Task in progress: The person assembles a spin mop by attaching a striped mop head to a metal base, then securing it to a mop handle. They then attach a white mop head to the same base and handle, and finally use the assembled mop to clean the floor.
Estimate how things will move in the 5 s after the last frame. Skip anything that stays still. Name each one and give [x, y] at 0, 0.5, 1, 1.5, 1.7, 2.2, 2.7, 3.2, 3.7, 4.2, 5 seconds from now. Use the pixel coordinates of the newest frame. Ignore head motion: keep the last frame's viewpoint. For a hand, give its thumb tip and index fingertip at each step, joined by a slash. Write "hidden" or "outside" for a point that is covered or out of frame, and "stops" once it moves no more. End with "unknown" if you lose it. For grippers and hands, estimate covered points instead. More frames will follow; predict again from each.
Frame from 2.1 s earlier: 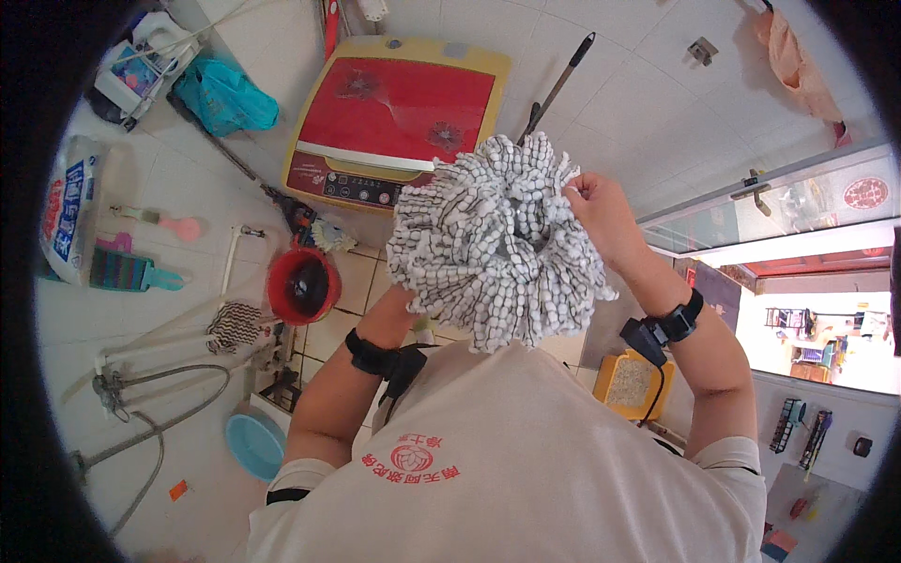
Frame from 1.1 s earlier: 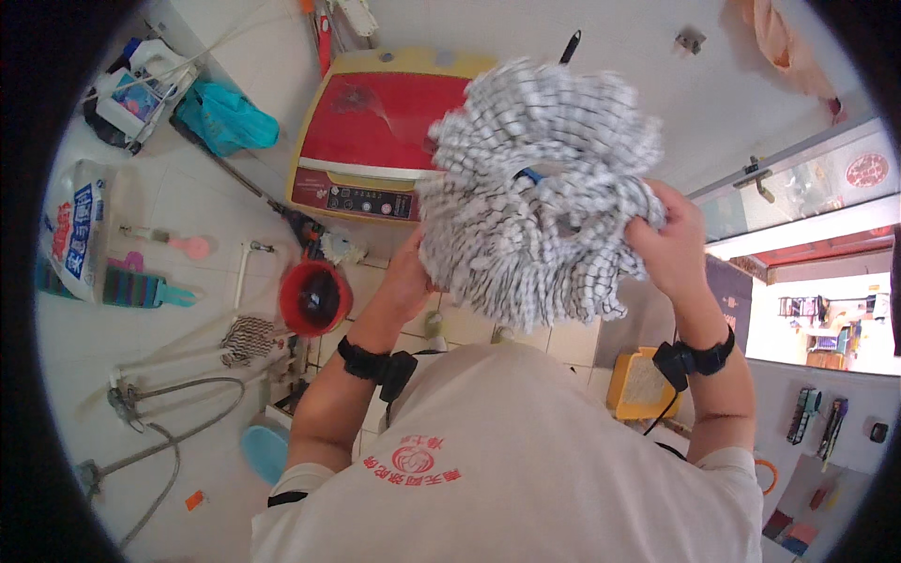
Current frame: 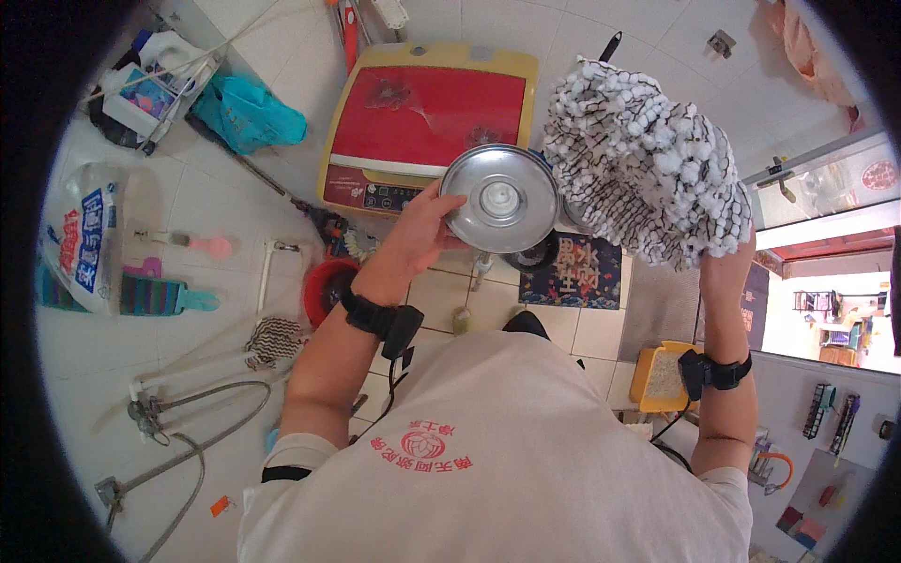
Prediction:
black-and-white striped mop head: [648, 166] [614, 113] [604, 86] [587, 72] [578, 80] [602, 65] [560, 6] [565, 16] [554, 31] [558, 19] [523, 105]
steel mop handle with round metal base: [498, 200] [483, 174] [483, 178] [492, 114] [492, 114] [492, 114] [492, 114] [492, 114] [492, 114] [492, 114] [436, 212]
left hand: [462, 197]/[469, 180] [453, 173]/[457, 163] [442, 154]/[449, 151] [407, 14]/[433, 4] outside [538, 111]/[557, 53] [491, 41]/[507, 12] [505, 34]/[518, 15] [531, 61]/outside [517, 55]/outside [452, 177]/[455, 140]
right hand: [709, 212]/[721, 186] [679, 150]/[682, 129] [672, 118]/[674, 100] [666, 107]/[675, 91] [643, 97]/[661, 76] [655, 99]/[675, 73] [721, 88]/[714, 53] [590, 83]/outside [573, 83]/[634, 5] [746, 104]/outside [575, 104]/[594, 60]

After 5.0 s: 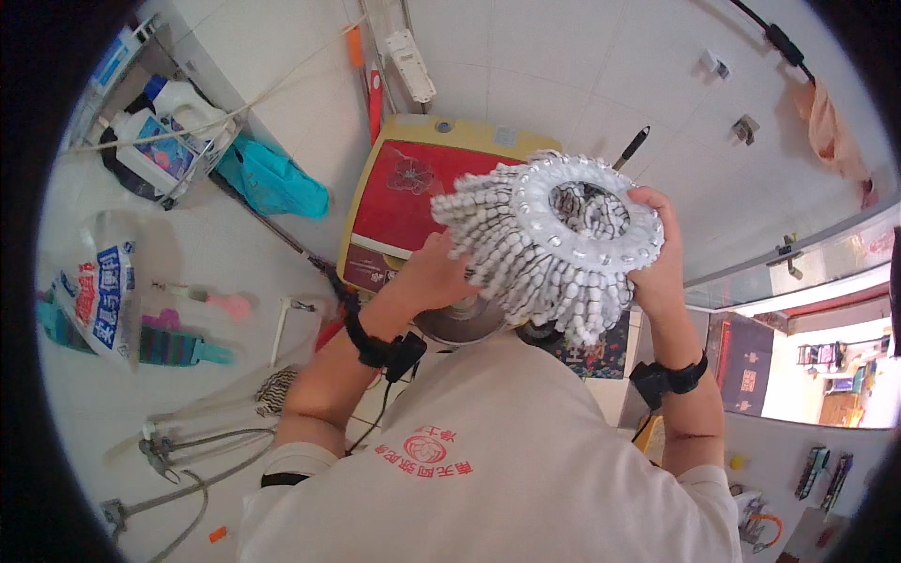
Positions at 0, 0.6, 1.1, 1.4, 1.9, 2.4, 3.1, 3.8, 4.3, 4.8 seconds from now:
black-and-white striped mop head: [556, 242] [624, 264] [646, 278] [610, 221] [528, 270] [529, 272] [532, 292] [527, 297] [525, 295] [478, 62]
steel mop handle with round metal base: [459, 317] [530, 299] [519, 304] [491, 318] hidden hidden hidden hidden hidden [519, 294]
left hand: [478, 288]/[482, 249] [516, 279]/[514, 244] [502, 269]/[498, 224] [510, 281]/[515, 218] [480, 298]/[494, 252] [466, 298]/[473, 261] [496, 302]/[504, 267] [488, 319]/[500, 295] [479, 319]/[490, 290] [483, 289]/[479, 261]
right hand: [606, 248]/[631, 194] [671, 261]/[664, 235] [692, 277]/[670, 259] [674, 255]/[642, 246] [609, 263]/[573, 267] [601, 262]/[568, 267] [586, 289]/[580, 284] [577, 290]/[573, 282] [593, 269]/[574, 264] [575, 100]/[564, 67]

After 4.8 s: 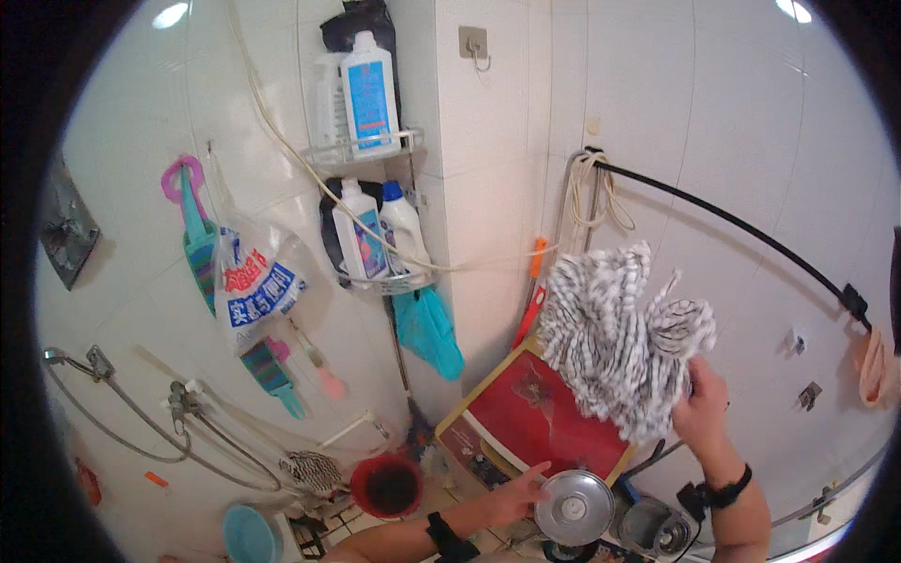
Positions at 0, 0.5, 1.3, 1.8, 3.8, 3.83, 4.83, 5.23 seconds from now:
black-and-white striped mop head: [622, 338] [512, 92] hidden hidden hidden hidden hidden hidden
steel mop handle with round metal base: [573, 508] [556, 503] [545, 488] [551, 494] [533, 536] [533, 536] [514, 533] [529, 547]
red-handled mop with white head: [529, 318] [529, 318] [529, 318] [529, 318] [529, 318] [529, 318] [510, 345] [434, 376]
left hand: [551, 493]/[555, 473] [537, 498]/[551, 493] [525, 491]/[542, 489] [517, 480]/[533, 476] [496, 381]/[498, 375] [500, 378]/[502, 371] [503, 382]/[511, 375] [452, 405]/[449, 406]
right hand: [672, 382]/[673, 356] [573, 99]/[575, 100] [568, 277]/[573, 287] [563, 541]/[572, 532] [528, 529]/[535, 527] [526, 530]/[534, 527] [508, 522]/[515, 519] [557, 547]/[554, 533]

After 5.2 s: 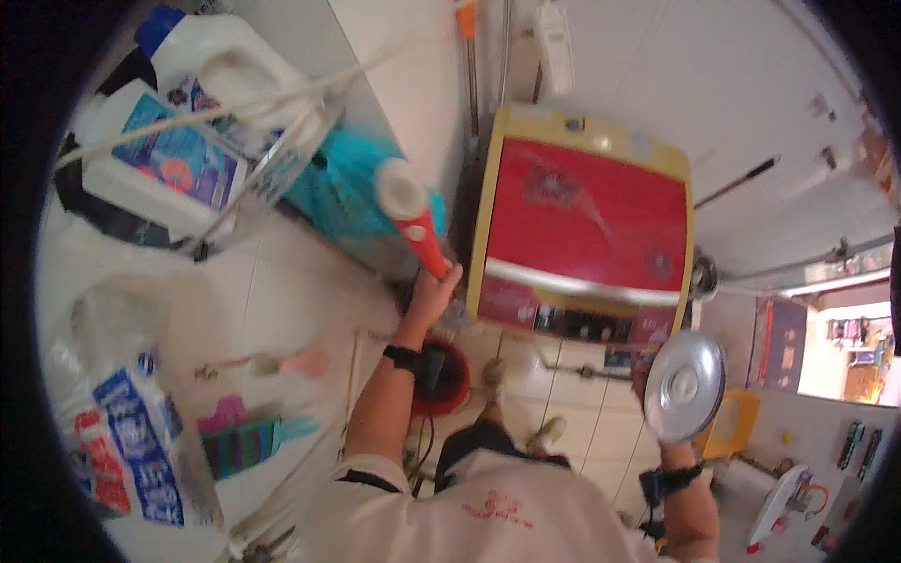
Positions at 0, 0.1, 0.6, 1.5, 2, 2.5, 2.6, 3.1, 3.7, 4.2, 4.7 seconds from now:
steel mop handle with round metal base: [659, 383] [663, 380] [686, 406] [721, 470] [726, 490] [732, 493] [735, 496] [744, 504] [756, 507] [775, 487] [791, 447]
red-handled mop with white head: [436, 263] [411, 295] [479, 546] [693, 467] [640, 443] [633, 434] [629, 432] stops
left hand: [456, 265]/[451, 267] [437, 281]/[433, 285] [408, 471]/[419, 454] [659, 413]/[649, 421] [626, 429]/[621, 420] [623, 427]/[622, 395] [619, 426]/[618, 392] [595, 444]/[591, 426] [718, 522]/[736, 494] [741, 502]/[744, 493] [814, 472]/[809, 467]
right hand: [689, 371]/[672, 354] [689, 371]/[668, 353] [679, 399]/[699, 376] [732, 456]/[728, 462] [736, 478]/[739, 479] [750, 482]/[744, 484] [754, 484]/[745, 486] [767, 489]/[755, 494] [780, 482]/[769, 495] [793, 490]/[794, 473] [745, 545]/[758, 535]

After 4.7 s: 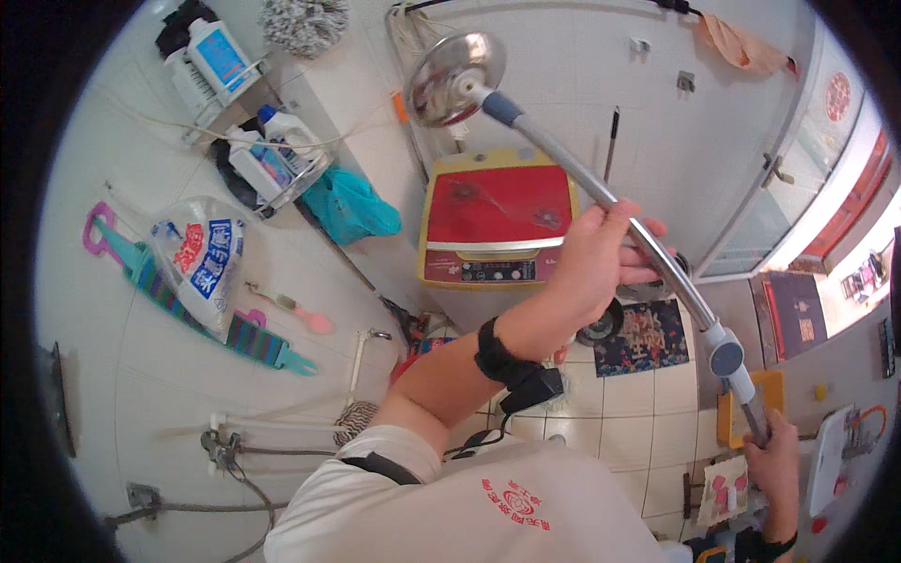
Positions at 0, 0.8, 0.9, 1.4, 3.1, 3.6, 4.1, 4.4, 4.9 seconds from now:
steel mop handle with round metal base: [633, 232] [451, 252] [434, 246] [410, 239] [767, 251] [784, 250] [779, 255] [741, 251] [692, 297]
left hand: [620, 201]/[637, 215] [417, 266]/[433, 261] [410, 268]/[425, 266] [402, 285]/[409, 285] [574, 246]/[566, 226] [705, 257]/[693, 251] [688, 284]/[682, 278] [626, 328]/[622, 335] [596, 343]/[594, 344]
right hand: [748, 446]/[760, 426] [653, 164]/[649, 130] [567, 147]/[550, 110] [414, 151]/[413, 149] unknown

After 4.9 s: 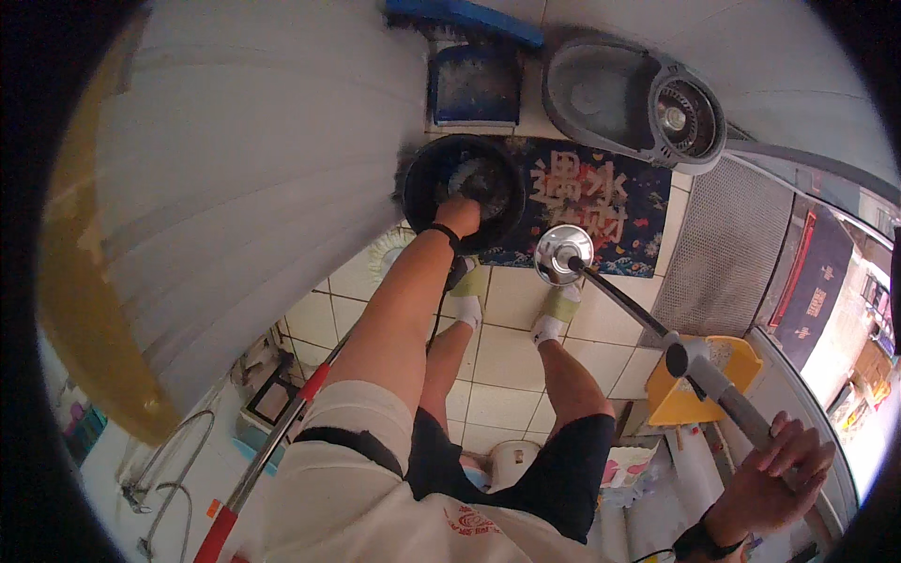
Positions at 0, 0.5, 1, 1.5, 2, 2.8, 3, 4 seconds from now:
steel mop handle with round metal base: [676, 352] [689, 346] [774, 476] hidden hidden hidden hidden hidden
worn grey-white mop head: [476, 186] [471, 191] [466, 213] [470, 284] [460, 299] [529, 383] [525, 396] [467, 503]
left hand: [471, 218]/[472, 215] [471, 222]/[476, 208] [481, 256]/[461, 234] [443, 345]/[450, 321] [483, 369]/[459, 334] [484, 423]/[499, 414] [487, 434]/[507, 421] [477, 516]/[466, 481]
right hand: [823, 468]/[797, 472] [827, 440]/[804, 446] unknown

